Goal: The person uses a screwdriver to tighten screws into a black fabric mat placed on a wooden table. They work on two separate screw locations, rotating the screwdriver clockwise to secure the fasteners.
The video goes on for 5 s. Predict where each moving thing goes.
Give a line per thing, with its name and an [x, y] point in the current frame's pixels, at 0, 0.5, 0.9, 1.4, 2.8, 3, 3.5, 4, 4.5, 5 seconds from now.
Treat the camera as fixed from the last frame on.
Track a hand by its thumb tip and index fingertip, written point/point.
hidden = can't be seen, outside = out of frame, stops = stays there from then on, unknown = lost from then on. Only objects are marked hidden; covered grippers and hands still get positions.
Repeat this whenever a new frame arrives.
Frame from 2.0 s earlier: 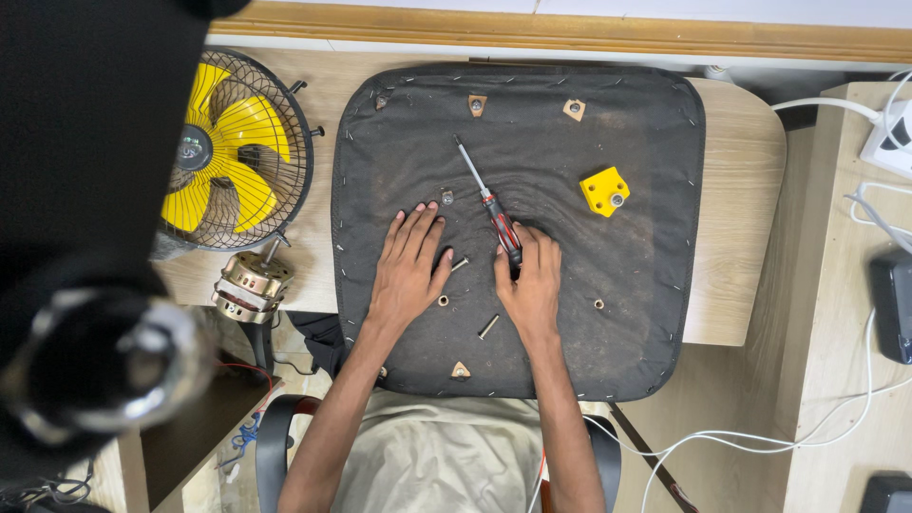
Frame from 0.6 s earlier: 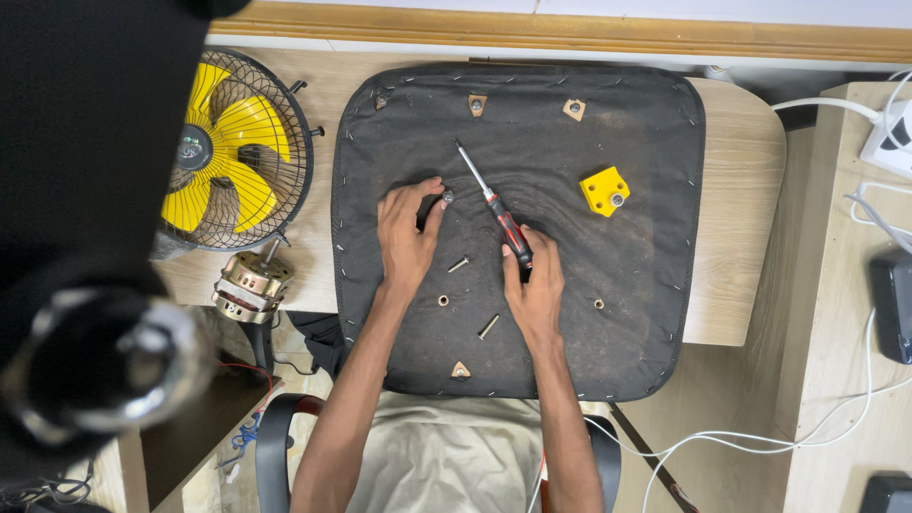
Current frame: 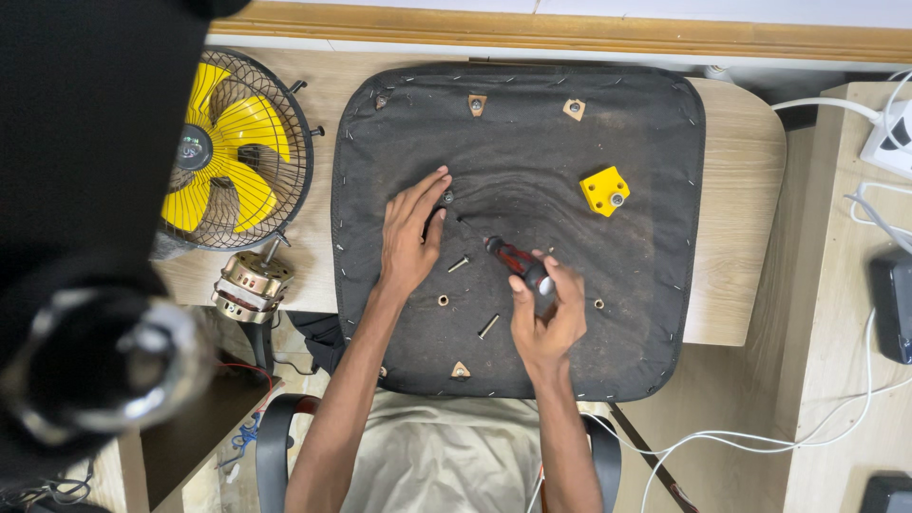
red and black screwdriver: [504, 252] [483, 247] [476, 245] [469, 239] [469, 237] [475, 238] [465, 238] [468, 235] [471, 233] [458, 238]
left hand: [442, 213]/[446, 176] [440, 215]/[458, 190] stops
right hand: [515, 280]/[551, 262] [479, 278]/[517, 264] [471, 275]/[506, 262] [453, 262]/[488, 238] [462, 259]/[481, 243] [456, 254]/[493, 239] [442, 259]/[481, 238] [454, 257]/[485, 240] [459, 255]/[486, 238] [449, 265]/[467, 243]

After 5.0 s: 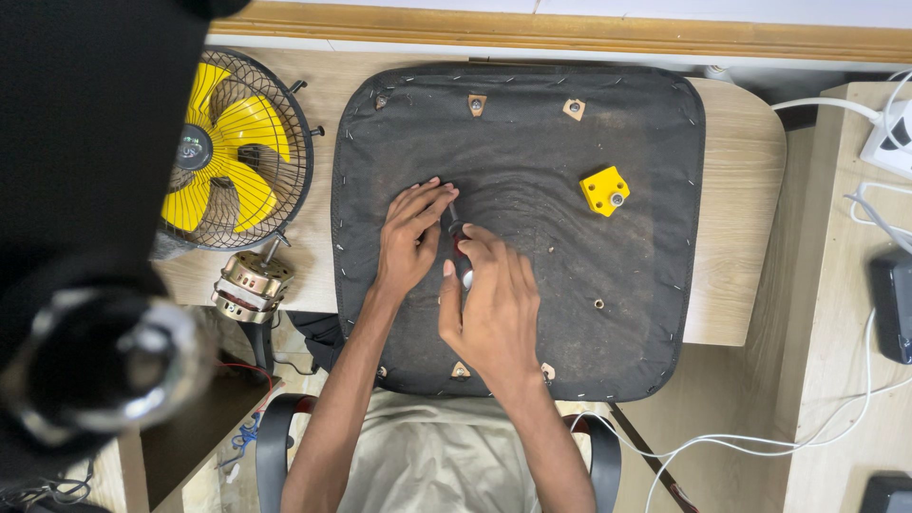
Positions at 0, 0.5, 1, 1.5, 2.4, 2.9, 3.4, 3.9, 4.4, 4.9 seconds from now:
red and black screwdriver: [459, 238] [464, 233] [463, 235] [462, 235] [453, 232] [457, 232] [461, 230] [466, 232] [470, 232] [513, 228]
left hand: [432, 221]/[453, 190] [434, 221]/[453, 190] [435, 220]/[455, 192] [437, 221]/[454, 192] [440, 221]/[453, 190] [439, 221]/[454, 191] [439, 219]/[453, 190] [442, 210]/[450, 189] [451, 207]/[447, 184] [452, 203]/[449, 188]
right hand: [451, 265]/[468, 244] [459, 265]/[469, 243] [464, 269]/[464, 257] [450, 259]/[469, 243] [443, 268]/[447, 243] [446, 270]/[455, 240] [448, 258]/[464, 235] [456, 256]/[472, 236] [458, 252]/[484, 233] [517, 241]/[543, 233]

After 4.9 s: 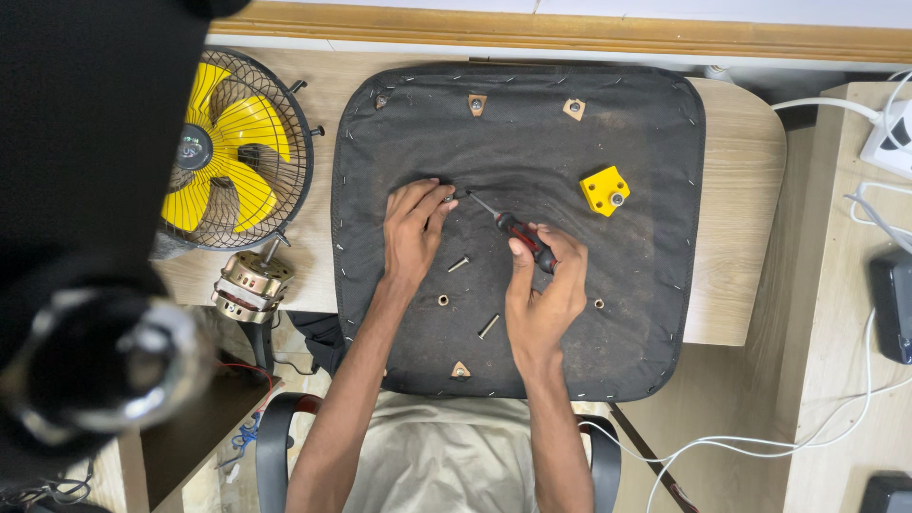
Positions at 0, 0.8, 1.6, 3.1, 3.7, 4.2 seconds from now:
red and black screwdriver: [512, 228] [479, 239] [467, 232] [470, 236] [455, 232] [465, 228]
left hand: [451, 203]/[448, 187] [443, 211]/[444, 174] [435, 221]/[451, 189] [441, 223]/[455, 189] [446, 226]/[451, 182] [440, 222]/[449, 188]
right hand: [516, 241]/[542, 233] [473, 257]/[500, 246] [465, 256]/[477, 228] [453, 254]/[480, 236] [434, 257]/[448, 239] [452, 255]/[457, 231]

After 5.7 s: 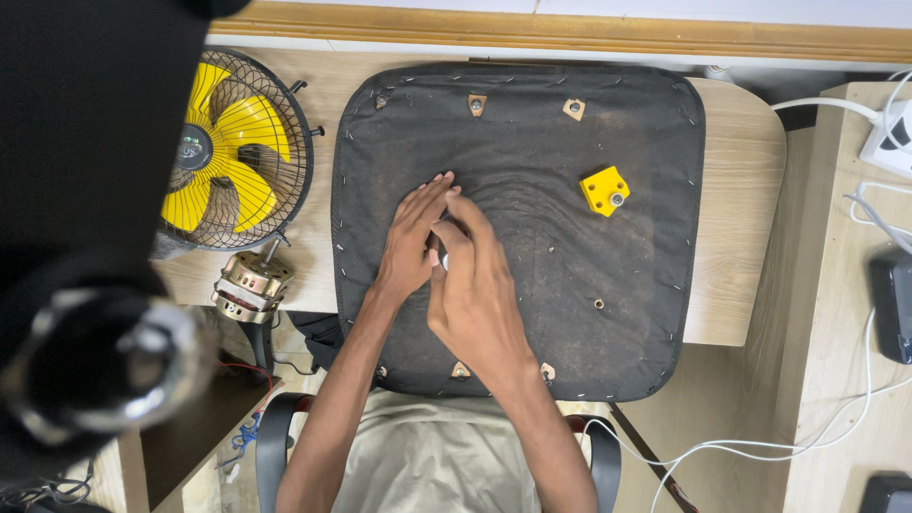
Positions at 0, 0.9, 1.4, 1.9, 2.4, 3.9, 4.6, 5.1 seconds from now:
right hand: [441, 263]/[444, 224] [424, 242]/[463, 234] [441, 240]/[464, 229] [437, 240]/[460, 229] [440, 245]/[461, 228] [434, 244]/[474, 230] [446, 253]/[468, 237] [426, 241]/[467, 227]

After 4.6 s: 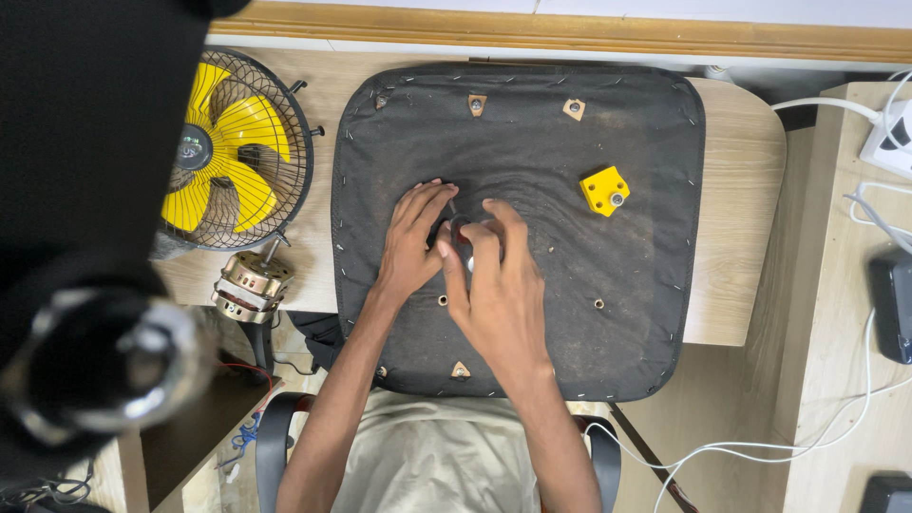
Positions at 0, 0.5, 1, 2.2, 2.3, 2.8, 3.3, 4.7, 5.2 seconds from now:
right hand: [446, 252]/[469, 236] [426, 240]/[467, 226] [456, 250]/[465, 227] [440, 246]/[456, 225] [446, 250]/[452, 227] [437, 252]/[447, 228] [436, 251]/[441, 231] [439, 249]/[467, 232] [443, 245]/[469, 231]

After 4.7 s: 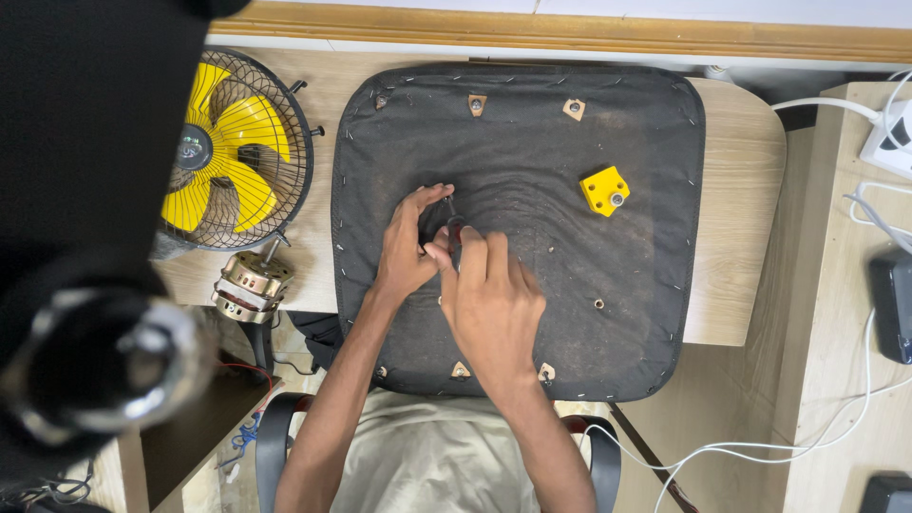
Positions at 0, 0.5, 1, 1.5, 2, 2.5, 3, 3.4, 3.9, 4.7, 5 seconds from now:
right hand: [438, 250]/[466, 233] [443, 246]/[468, 232] [451, 251]/[470, 233] [455, 270]/[465, 232] [449, 250]/[478, 229] [441, 266]/[436, 235] [439, 250]/[449, 229] [449, 274]/[441, 234] [440, 251]/[471, 226] [437, 253]/[460, 238] [447, 259]/[448, 240]

